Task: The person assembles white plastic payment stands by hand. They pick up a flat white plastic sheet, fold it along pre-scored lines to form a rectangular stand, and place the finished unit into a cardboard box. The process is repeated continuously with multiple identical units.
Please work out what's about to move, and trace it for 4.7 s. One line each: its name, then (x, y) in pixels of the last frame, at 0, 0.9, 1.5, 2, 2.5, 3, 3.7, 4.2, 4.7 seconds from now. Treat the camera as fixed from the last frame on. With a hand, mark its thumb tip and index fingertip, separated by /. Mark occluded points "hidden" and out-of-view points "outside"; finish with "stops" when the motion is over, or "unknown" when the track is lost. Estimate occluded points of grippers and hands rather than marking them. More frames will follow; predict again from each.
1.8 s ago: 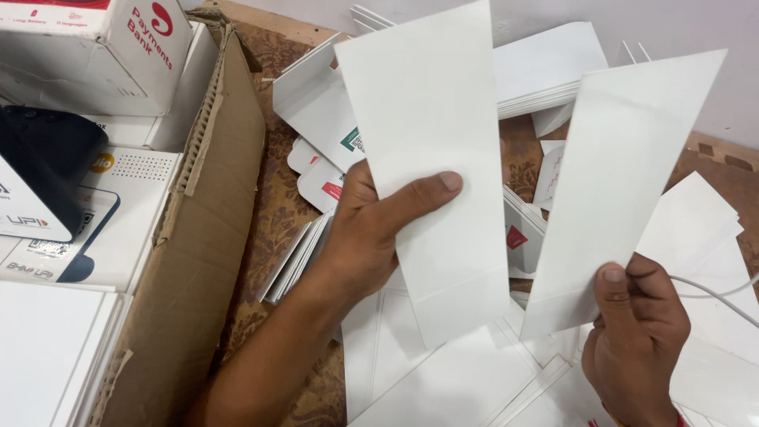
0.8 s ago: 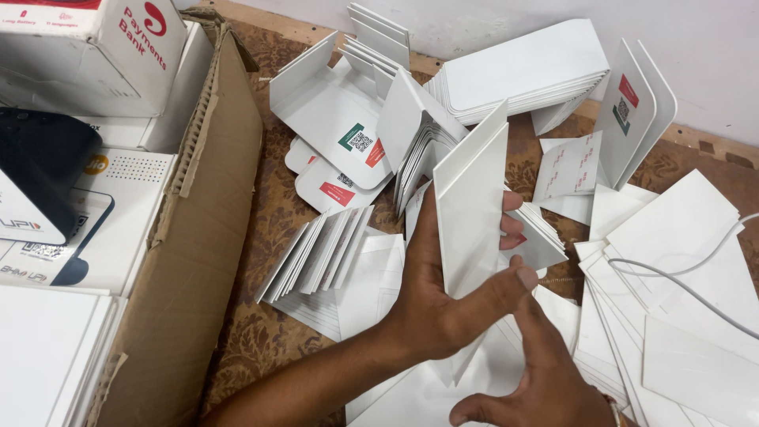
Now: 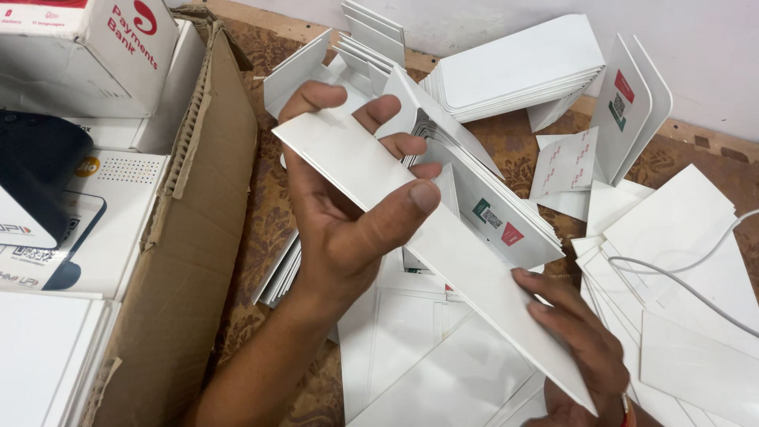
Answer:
flat white plastic sheet: (439, 243) (469, 270) (347, 206) (360, 213) (373, 213) (471, 244) (482, 263) (474, 277) (472, 282)
flat white plastic sheet: (445, 243) (471, 270) (352, 206) (362, 213) (373, 213) (475, 244) hidden hidden hidden
flat white plastic sheet: (451, 380) (451, 380) (451, 380) (419, 389) (541, 402) (518, 235) (491, 260) (479, 276) (472, 283)
left hand: (431, 197)/(345, 96) (490, 247)/(388, 124) (301, 163)/(204, 63) (327, 170)/(233, 52) (387, 203)/(303, 63) (499, 378)/(447, 134) (543, 339)/(452, 150) (531, 313)/(447, 168) (505, 305)/(442, 189)
right hand: (549, 401)/(540, 300) (515, 360)/(543, 339) (473, 356)/(479, 339) (465, 416)/(455, 319) outside/(535, 393) (547, 279)/(524, 290) (549, 331)/(508, 275) (512, 396)/(525, 280) (519, 395)/(496, 295)

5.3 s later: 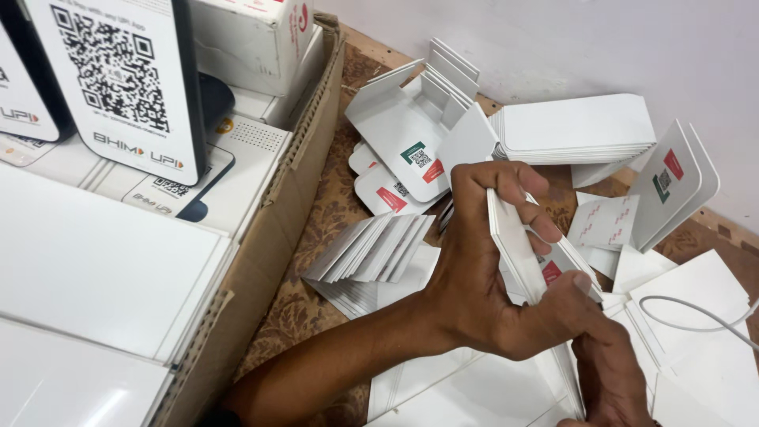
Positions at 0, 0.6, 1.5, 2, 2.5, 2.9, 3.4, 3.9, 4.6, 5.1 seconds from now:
flat white plastic sheet: (534, 282) (355, 251) outside outside outside (157, 297) stops
flat white plastic sheet: hidden hidden hidden hidden hidden hidden hidden (452, 401) (452, 401) (434, 402)
left hand: (581, 289)/(515, 201) (247, 89)/(327, 8) (367, 98)/(395, 103) (377, 96)/(401, 104) (380, 94)/(402, 113) (390, 97)/(410, 109) (410, 109)/(419, 115) (438, 133)/(442, 140) (485, 169)/(488, 168) (486, 170)/(489, 170)
right hand: (554, 411)/(574, 301) (390, 421)/(416, 304) outside outside outside outside (302, 349)/(300, 329) outside/(474, 391) (495, 421)/(478, 378) outside/(481, 369)

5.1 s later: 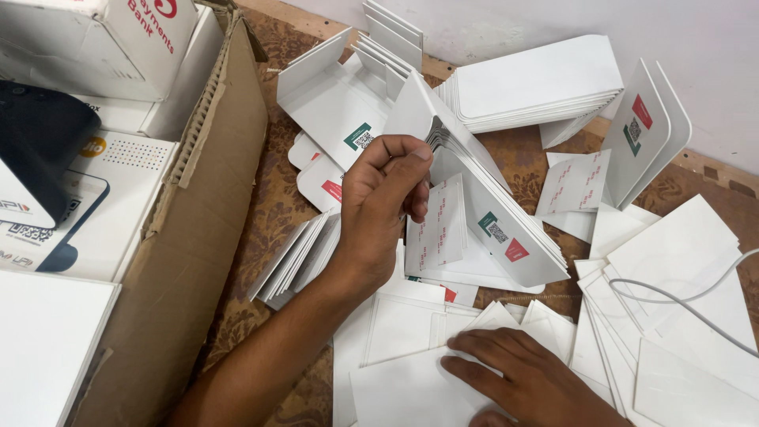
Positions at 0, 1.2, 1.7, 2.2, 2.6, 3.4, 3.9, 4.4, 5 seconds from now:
flat white plastic sheet: (415, 389) (528, 282) (486, 256) (445, 215) (445, 224) (449, 237) (450, 235) (454, 252) (475, 274)
flat white plastic sheet: hidden hidden hidden (441, 414) (441, 414) (441, 414) outside (536, 245) (494, 271)
left hand: (421, 159)/(427, 157) (517, 221)/(512, 229) (494, 215)/(497, 207) (441, 167)/(445, 151) (442, 171)/(448, 156) (454, 184)/(453, 165) (450, 183)/(451, 165) (478, 199)/(485, 188) (491, 217)/(504, 215)
right hand: (469, 423)/(448, 363) (572, 312)/(578, 290) (533, 341)/(526, 324) (463, 412)/(452, 341) (465, 424)/(459, 328) outside/(472, 368) outside (581, 318)/(555, 307) (515, 340)/(501, 305)

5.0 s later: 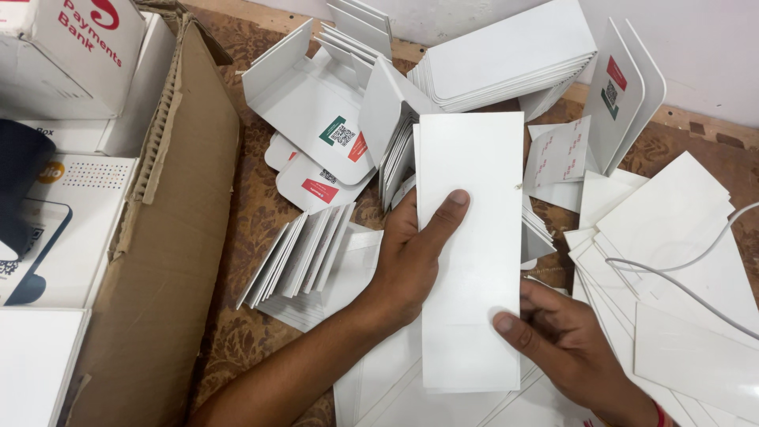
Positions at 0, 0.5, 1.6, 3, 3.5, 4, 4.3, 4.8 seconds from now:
flat white plastic sheet: (463, 255) (486, 226) (453, 217) (434, 224) (414, 235) hidden hidden hidden
flat white plastic sheet: (472, 251) (493, 221) (459, 218) (440, 225) (417, 236) outside outside outside
left hand: (462, 196)/(478, 192) (389, 157)/(414, 151) (421, 189)/(322, 81) (454, 212)/(380, 97) (402, 171)/(325, 95) (42, 112)/(159, 37) (89, 92)/(193, 72) (151, 81)/(236, 90)
right hand: (502, 318)/(487, 284) (535, 312)/(506, 284) (543, 368)/(489, 239) (508, 374)/(482, 290) (478, 372)/(457, 277) outside/(231, 294) outside outside

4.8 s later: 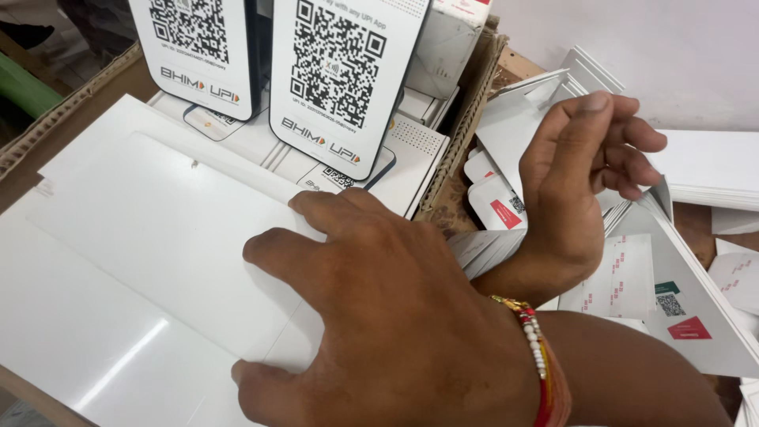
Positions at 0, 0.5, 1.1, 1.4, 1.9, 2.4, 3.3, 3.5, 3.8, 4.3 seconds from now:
flat white plastic sheet: (178, 249) (84, 292) (81, 309) (81, 311) (120, 299) (120, 299) hidden hidden hidden hidden
flat white plastic sheet: hidden hidden hidden hidden hidden hidden outside outside outside (635, 425)
left hand: (593, 106)/(628, 128) (626, 122)/(641, 135) (635, 132)/(646, 140) (636, 132)/(647, 140) (637, 125)/(642, 142) (662, 149)/(664, 150) (736, 312)/(728, 296) (755, 313)/(742, 297) outside outside
right hand: (254, 382)/(261, 258) outside/(173, 313) (130, 363)/(140, 322) (147, 368)/(157, 321) (201, 366)/(222, 290) (502, 337)/(539, 311) outside/(623, 418) outside/(626, 410) outside/(632, 408) outside/(701, 421)

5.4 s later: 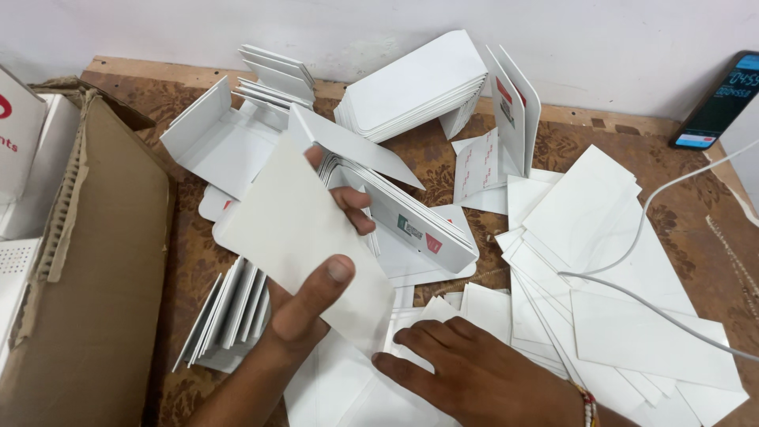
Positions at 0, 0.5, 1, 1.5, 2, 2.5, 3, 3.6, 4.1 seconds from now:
flat white plastic sheet: (311, 243) (336, 252) (348, 250) (337, 249) (328, 251) (299, 238) (333, 267) (386, 322) (397, 337)
flat white plastic sheet: hidden (395, 403) (395, 403) (395, 403) (395, 403) (372, 408) (454, 392) (397, 325) (404, 336)
left hand: (352, 261)/(312, 151) (375, 255)/(337, 167) (380, 255)/(342, 167) (372, 257)/(339, 164) (366, 257)/(333, 158) (330, 239)/(301, 145) (272, 290)/(349, 173) (426, 309)/(413, 220) (416, 420)/(381, 222)
right hand: (427, 414)/(387, 361) (457, 423)/(417, 345) (445, 418)/(425, 368) (444, 416)/(415, 353) (440, 423)/(406, 334) (434, 418)/(402, 358) (451, 397)/(435, 359) (411, 352)/(437, 292) (410, 405)/(413, 306)

